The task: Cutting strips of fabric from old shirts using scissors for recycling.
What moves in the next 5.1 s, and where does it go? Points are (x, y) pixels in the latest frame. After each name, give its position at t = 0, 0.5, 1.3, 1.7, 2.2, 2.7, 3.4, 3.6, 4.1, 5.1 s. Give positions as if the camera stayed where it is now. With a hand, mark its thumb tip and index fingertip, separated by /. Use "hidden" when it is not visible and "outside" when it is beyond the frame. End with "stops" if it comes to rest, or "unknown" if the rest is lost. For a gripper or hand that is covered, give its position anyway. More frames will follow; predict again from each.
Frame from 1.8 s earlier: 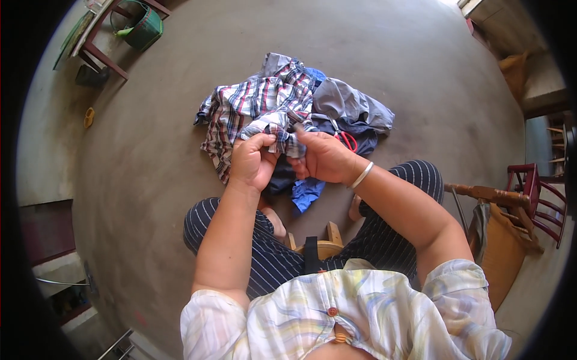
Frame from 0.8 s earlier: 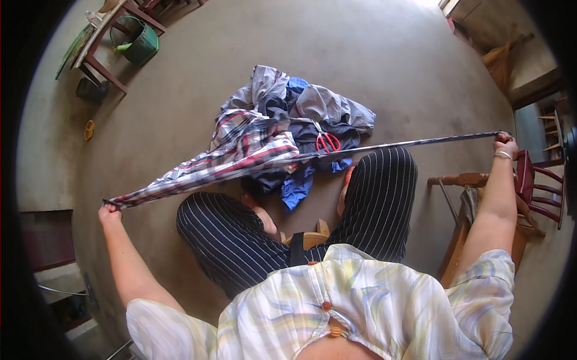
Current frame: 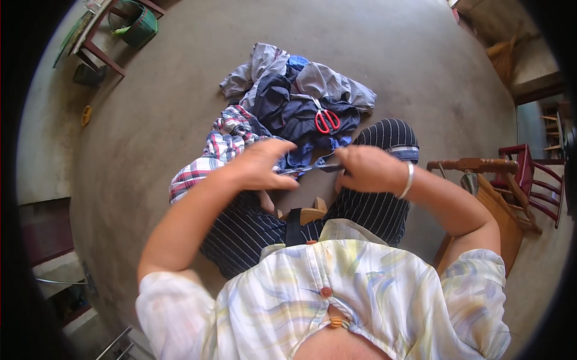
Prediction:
plaid shirt: (221, 155) (225, 159) (237, 159) (231, 155) (232, 162) (232, 160) (229, 160) (229, 160) (230, 161) (257, 160)
red-handled scissors: (324, 116) (324, 116) (324, 116) (324, 116) (318, 121) (349, 133) (328, 176) (330, 175) (327, 176) (303, 113)
blue plaid fabric strip: (326, 166) (397, 192) (412, 182) (358, 187) (323, 177) (359, 184) (310, 187) (338, 191) (338, 193) (325, 159)
left hand: (287, 179)/(291, 145) (301, 145)/(298, 146) (309, 152)/(317, 162) (298, 152)/(301, 141) (305, 157)/(303, 145) (305, 159)/(302, 142) (303, 172)/(298, 157) (302, 172)/(297, 157) (304, 178)/(306, 167) (273, 133)/(275, 129)
right hand: (344, 178)/(346, 161) (335, 187)/(335, 197) (318, 194)/(320, 187) (335, 109)/(334, 107) (323, 133)/(328, 116) (360, 152)/(345, 135) (323, 190)/(317, 175) (325, 185)/(321, 180) (318, 185)/(313, 182) (305, 112)/(310, 111)

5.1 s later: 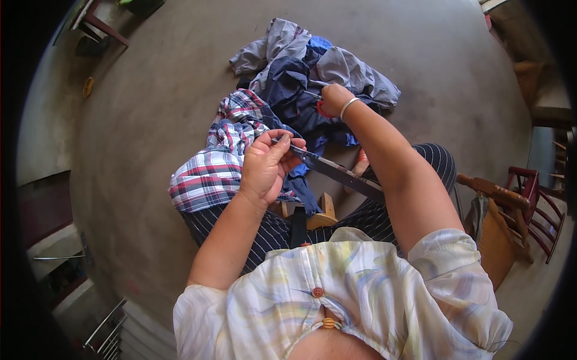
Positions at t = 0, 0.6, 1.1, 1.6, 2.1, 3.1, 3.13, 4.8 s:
plaid shirt: (221, 157) (221, 157) (221, 157) (221, 157) (221, 157) (279, 135) (279, 136) (198, 41)
blue plaid fabric strip: (343, 175) (375, 115) (456, 139) (485, 117) (425, 132) stops
left hand: (287, 138)/(289, 133) (213, 49)/(216, 48) (321, 39)/(322, 35) (221, 138)/(217, 124) (175, 192)/(176, 182) (211, 132)/(218, 127) (218, 128)/(224, 124) (99, 38)/(100, 37)
right hand: (323, 104)/(328, 103) (452, 165)/(449, 178) (499, 190)/(494, 196) (488, 124)/(487, 117) (400, 190)/(400, 189) (349, 111)/(342, 109) (345, 114)/(339, 105) outside

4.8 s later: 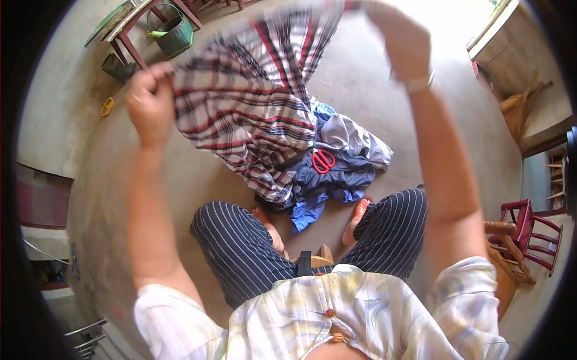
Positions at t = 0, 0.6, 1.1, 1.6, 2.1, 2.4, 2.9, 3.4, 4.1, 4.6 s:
plaid shirt: (252, 103) (285, 139) (293, 130) (289, 132) (295, 142) (302, 142) (302, 142) (301, 142) (302, 142) (297, 140)
red-handled scissors: (321, 159) (324, 163) (326, 166) (326, 191) (324, 227) (320, 217) (320, 215) (316, 216) (319, 216) (327, 215)
left hand: (168, 70)/(168, 69) (315, 167)/(319, 173) (291, 158)/(293, 157) (306, 169)/(307, 170) (312, 174)/(312, 175) (313, 177)/(313, 178) (313, 180)/(313, 182) (313, 180)/(313, 182) (313, 180)/(313, 181) (310, 176)/(310, 177)
right hand: (371, 19)/(369, 15) (340, 183)/(334, 177) (332, 170)/(329, 164) (324, 177)/(330, 173) (318, 219)/(317, 221) (318, 204)/(316, 207) (316, 201)/(315, 205) (311, 205)/(315, 206) (314, 206)/(314, 210) (318, 208)/(321, 207)

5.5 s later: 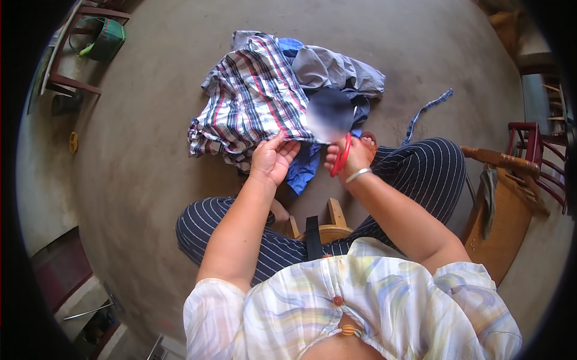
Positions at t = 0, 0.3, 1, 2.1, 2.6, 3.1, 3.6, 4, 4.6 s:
plaid shirt: (251, 101) (257, 99) (264, 100) (260, 99) (260, 99) (260, 100) (259, 97) (264, 100) (251, 104)
red-handled scissors: (341, 153) (324, 194) (305, 181) (304, 184) (306, 182) (302, 188) (318, 128) (320, 127) (324, 126)
left hand: (280, 133)/(283, 134) (283, 137)/(285, 133) (276, 143)/(279, 141) (274, 143)/(276, 142) unknown
right hand: (333, 132)/(336, 138) (317, 186)/(317, 188) (297, 171)/(296, 173) (296, 172)/(296, 176) (299, 168)/(295, 174) (293, 186)/(294, 185) (310, 148)/(310, 141) (297, 138)/(295, 134) (291, 137)/(298, 155)

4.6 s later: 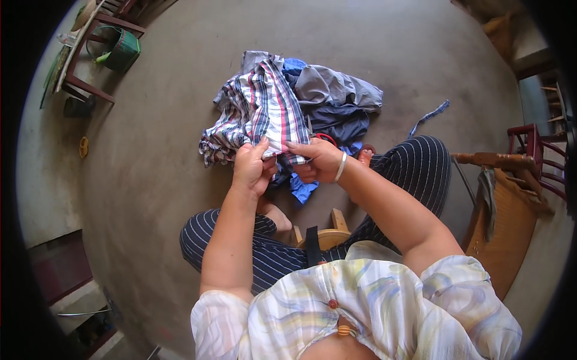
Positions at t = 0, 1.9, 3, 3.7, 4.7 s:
plaid shirt: (257, 112) (184, 187) (275, 156) (267, 172) (239, 175)
left hand: (267, 137)/(267, 144) (36, 185)/(38, 186) (299, 186)/(298, 186) (184, 165)/(187, 172) (92, 232)/(92, 228)

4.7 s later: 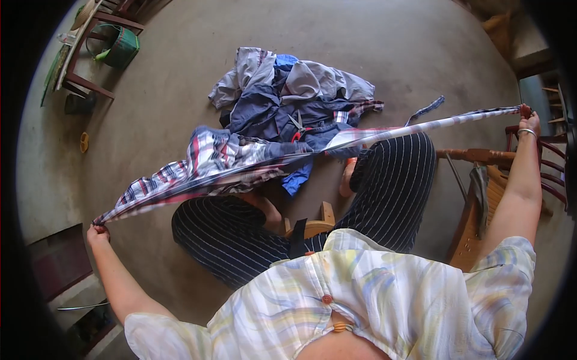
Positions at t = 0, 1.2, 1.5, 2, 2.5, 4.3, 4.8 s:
plaid shirt: (221, 164) (228, 109) (252, 124) (256, 129) (247, 109) (258, 128) (257, 128)
red-handled scissors: (300, 131) (300, 131) (300, 131) (300, 131) (300, 131) (323, 206) (318, 205)
left hand: (92, 222)/(92, 219) (133, 146)/(136, 145) (288, 166)/(288, 165) (305, 171)/(304, 172) (261, 125)/(264, 123) (293, 166)/(291, 163) (293, 164)/(289, 162)
right hand: (532, 111)/(528, 105) (505, 20)/(499, 14) (354, 109)/(351, 120) (322, 170)/(327, 173) (311, 152)/(310, 153) (328, 205)/(319, 201) (309, 202)/(307, 201)

